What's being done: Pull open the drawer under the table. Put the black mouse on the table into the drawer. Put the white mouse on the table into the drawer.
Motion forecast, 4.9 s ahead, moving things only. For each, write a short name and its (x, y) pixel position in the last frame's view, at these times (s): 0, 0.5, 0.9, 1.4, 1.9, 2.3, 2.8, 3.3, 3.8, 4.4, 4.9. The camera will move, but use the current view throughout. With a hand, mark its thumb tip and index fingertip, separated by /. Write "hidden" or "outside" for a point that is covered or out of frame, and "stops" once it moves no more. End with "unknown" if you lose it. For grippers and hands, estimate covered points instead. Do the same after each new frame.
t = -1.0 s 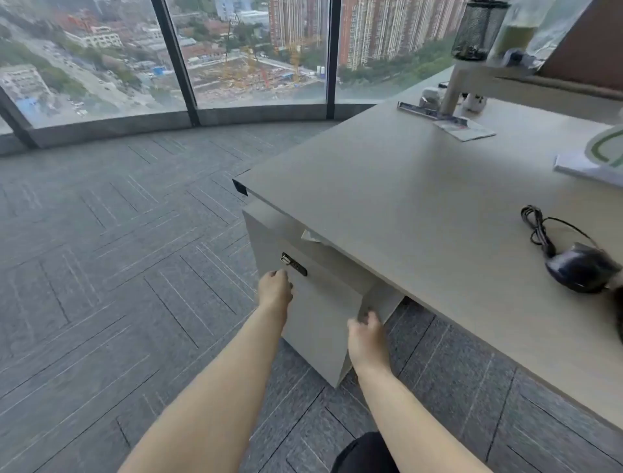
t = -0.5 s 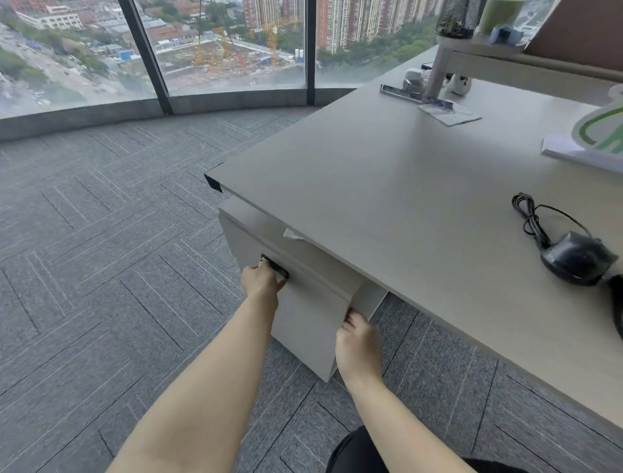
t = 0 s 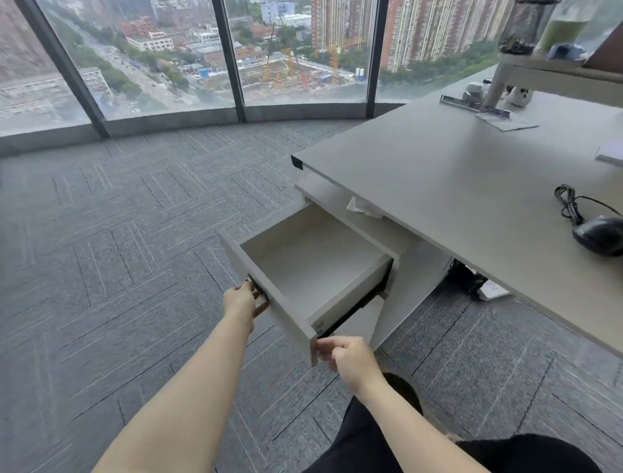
black wired mouse: (602, 235) (602, 235) (602, 235) outside (523, 132) (327, 136) (282, 263) (287, 278) (283, 287) stops
black wired mouse: outside outside outside outside outside (406, 190) (327, 253) (323, 267) (337, 266) stops
left hand: (252, 283)/(257, 284) (192, 316)/(194, 316) (430, 222)/(436, 212) outside/(616, 213) (543, 146)/(513, 113) (344, 148)/(322, 119) (288, 264)/(270, 256) (283, 264)/(279, 264) (461, 210)/(468, 209) outside outside
right hand: (336, 355)/(313, 347) (298, 383)/(276, 371) (611, 269)/(604, 243) outside outside (404, 206)/(420, 162) (327, 261)/(331, 238) (327, 277)/(329, 255) (549, 227)/(536, 211) outside outside

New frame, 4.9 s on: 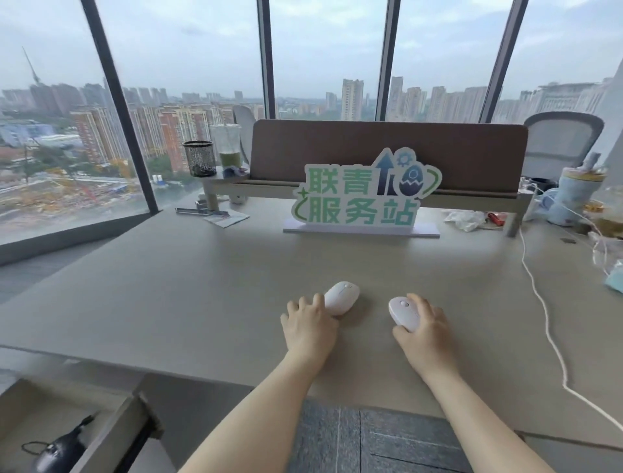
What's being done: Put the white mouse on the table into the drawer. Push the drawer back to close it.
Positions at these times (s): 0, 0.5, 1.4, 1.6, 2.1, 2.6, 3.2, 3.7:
beige wooden drawer: (63, 429) (63, 429) (63, 429) (63, 429) (63, 429) (63, 429) outside (36, 422)
white wireless mouse: (340, 298) (341, 294) outside outside outside outside outside hidden
white wireless mouse: (405, 314) (397, 310) outside outside outside outside outside hidden
left hand: (321, 316)/(318, 310) (342, 306)/(340, 291) outside outside outside outside outside (14, 443)/(44, 424)
right hand: (400, 331)/(407, 299) (390, 325)/(400, 295) outside outside outside outside outside (97, 452)/(158, 410)

